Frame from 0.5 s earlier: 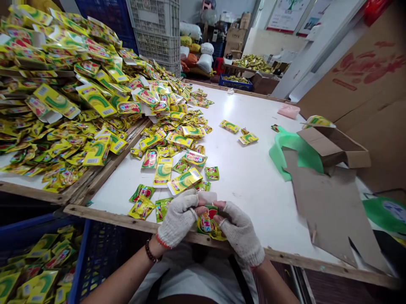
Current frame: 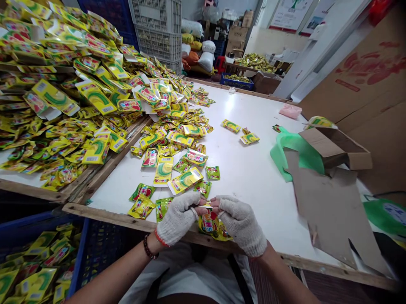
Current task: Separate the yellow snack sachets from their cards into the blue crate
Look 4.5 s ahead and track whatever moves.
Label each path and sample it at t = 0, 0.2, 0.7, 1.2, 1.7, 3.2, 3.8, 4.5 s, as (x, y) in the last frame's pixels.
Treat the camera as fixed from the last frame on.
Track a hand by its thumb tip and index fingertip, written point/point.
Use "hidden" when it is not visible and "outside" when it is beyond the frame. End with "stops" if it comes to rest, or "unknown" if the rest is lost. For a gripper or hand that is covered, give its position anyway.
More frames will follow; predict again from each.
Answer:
yellow snack card box: (185, 181) (185, 181) (185, 181) (177, 182) (192, 214) (192, 216) hidden hidden
yellow snack card box: hidden hidden hidden hidden hidden (183, 164) (179, 165) (191, 214)
left hand: (206, 206)/(207, 205) (206, 202)/(208, 204) (204, 214)/(211, 217) (129, 220)/(135, 200) (192, 202)/(184, 190) (192, 211)/(196, 207) (150, 188)/(158, 178) (189, 202)/(191, 201)
right hand: (218, 207)/(209, 205) (215, 205)/(210, 201) (224, 217)/(212, 211) (182, 190)/(172, 176) (205, 207)/(209, 197) (206, 215)/(195, 211) (192, 168)/(192, 174) (203, 200)/(204, 204)

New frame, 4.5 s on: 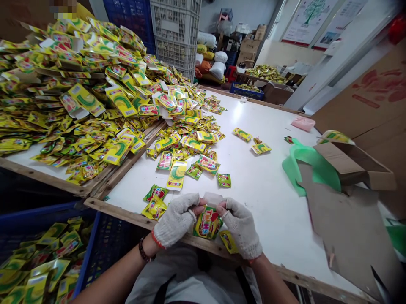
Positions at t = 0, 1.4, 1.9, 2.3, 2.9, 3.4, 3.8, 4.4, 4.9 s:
yellow snack card box: (208, 164) (208, 164) (208, 164) (209, 165) (210, 204) (209, 221) (208, 217) (210, 220) (210, 222)
left hand: (204, 208)/(205, 207) (206, 207)/(204, 215) (200, 215)/(210, 218) unknown
right hand: (218, 207)/(218, 212) (221, 215)/(210, 209) (221, 215)/(211, 207) (214, 166)/(216, 168) (219, 210)/(221, 203) (215, 220)/(206, 211) (221, 217)/(219, 211) (219, 214)/(214, 209) (226, 237)/(212, 221)

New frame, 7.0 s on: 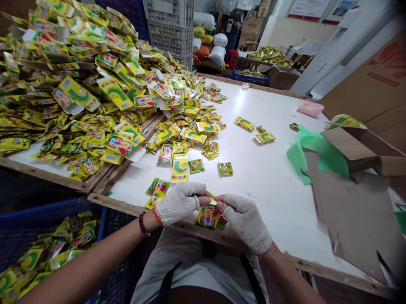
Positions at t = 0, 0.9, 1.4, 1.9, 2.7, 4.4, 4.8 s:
yellow snack card box: (180, 168) (180, 168) (185, 162) (208, 209) (208, 212) hidden hidden
yellow snack card box: (122, 147) (122, 147) (122, 147) (122, 147) (122, 147) (166, 163) (209, 210)
left hand: (209, 199)/(207, 203) (201, 207)/(205, 212) (189, 172)/(181, 159) (203, 198)/(196, 187) (205, 202)/(206, 198) (171, 170)/(169, 167) (205, 209)/(202, 192)
right hand: (219, 204)/(213, 201) (223, 213)/(213, 204) (159, 259)/(150, 241) (214, 210)/(209, 198) (220, 202)/(217, 189) (183, 224)/(178, 215) (218, 207)/(218, 200)

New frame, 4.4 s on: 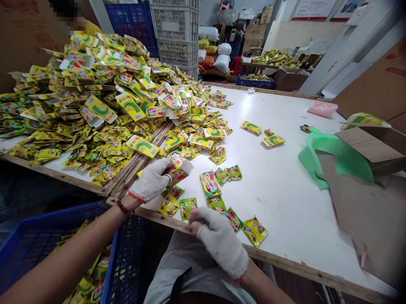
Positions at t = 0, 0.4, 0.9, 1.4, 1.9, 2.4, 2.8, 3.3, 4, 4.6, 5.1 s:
yellow snack card box: (176, 168) (217, 214) (213, 215) (210, 215) (212, 216) (168, 232) hidden hidden hidden hidden hidden
yellow snack card box: hidden hidden hidden (154, 174) (154, 174) (170, 181) (196, 209) (215, 210) (212, 214) (211, 215) hidden
left hand: (181, 175)/(179, 172) (214, 213)/(211, 196) (207, 209)/(208, 206) (209, 202)/(211, 204) (204, 217)/(210, 214) (174, 185)/(173, 173) (198, 207)/(196, 205) (210, 203)/(203, 192) (210, 201)/(211, 202) (208, 211)/(207, 218) unknown
right hand: (193, 227)/(188, 218) (227, 211)/(227, 204) (224, 206)/(219, 201) (220, 207)/(213, 201) (223, 224)/(211, 208) (186, 228)/(182, 212) (208, 216)/(199, 202) (224, 216)/(228, 196) (223, 209)/(216, 203) (225, 219)/(212, 210) (204, 191)/(211, 169)

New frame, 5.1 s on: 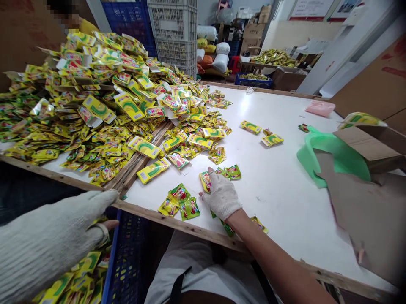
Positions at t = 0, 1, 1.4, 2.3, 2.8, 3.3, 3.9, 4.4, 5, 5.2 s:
yellow snack card box: (207, 182) (215, 215) (213, 213) (212, 211) (210, 214) hidden hidden hidden hidden hidden
yellow snack card box: (154, 171) (154, 171) (154, 171) (154, 171) (154, 171) (180, 190) (214, 215) stops
right hand: (204, 190)/(211, 168) (227, 204)/(223, 194) (222, 204)/(218, 201) (229, 222)/(215, 208) (225, 210)/(219, 199) (190, 223)/(185, 211) (225, 215)/(224, 202) (224, 204)/(219, 198) (221, 202)/(214, 201) (222, 203)/(214, 205)

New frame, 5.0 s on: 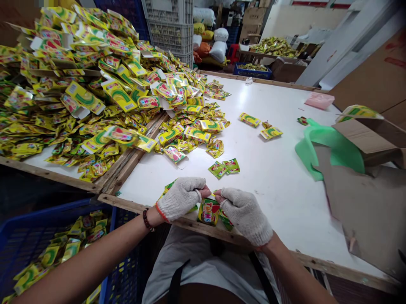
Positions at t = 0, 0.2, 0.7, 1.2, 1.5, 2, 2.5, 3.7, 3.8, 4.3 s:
yellow snack card box: (209, 209) (209, 210) (204, 204) (142, 246) hidden hidden hidden hidden hidden hidden
yellow snack card box: (122, 136) (122, 136) (188, 176) (207, 185) (216, 192) (210, 207) (211, 209) hidden hidden hidden
yellow snack card box: (174, 155) (174, 155) (174, 155) (174, 155) (174, 155) (174, 155) (174, 155) (176, 158) (175, 155) (221, 197)
left hand: (209, 191)/(206, 198) (209, 198)/(209, 203) (191, 180)/(195, 171) (198, 184)/(212, 178) (204, 193)/(202, 175) (208, 201)/(202, 187) (208, 198)/(209, 187) (175, 155)/(182, 157) (178, 152)/(185, 154) (213, 197)/(210, 189)
right hand: (219, 197)/(212, 196) (220, 198)/(212, 201) (214, 200)/(207, 193) (211, 198)/(218, 180) (218, 197)/(215, 194) (221, 204)/(218, 193) (221, 199)/(214, 192) (128, 300)/(120, 260) (153, 266)/(143, 245) (218, 200)/(220, 185)

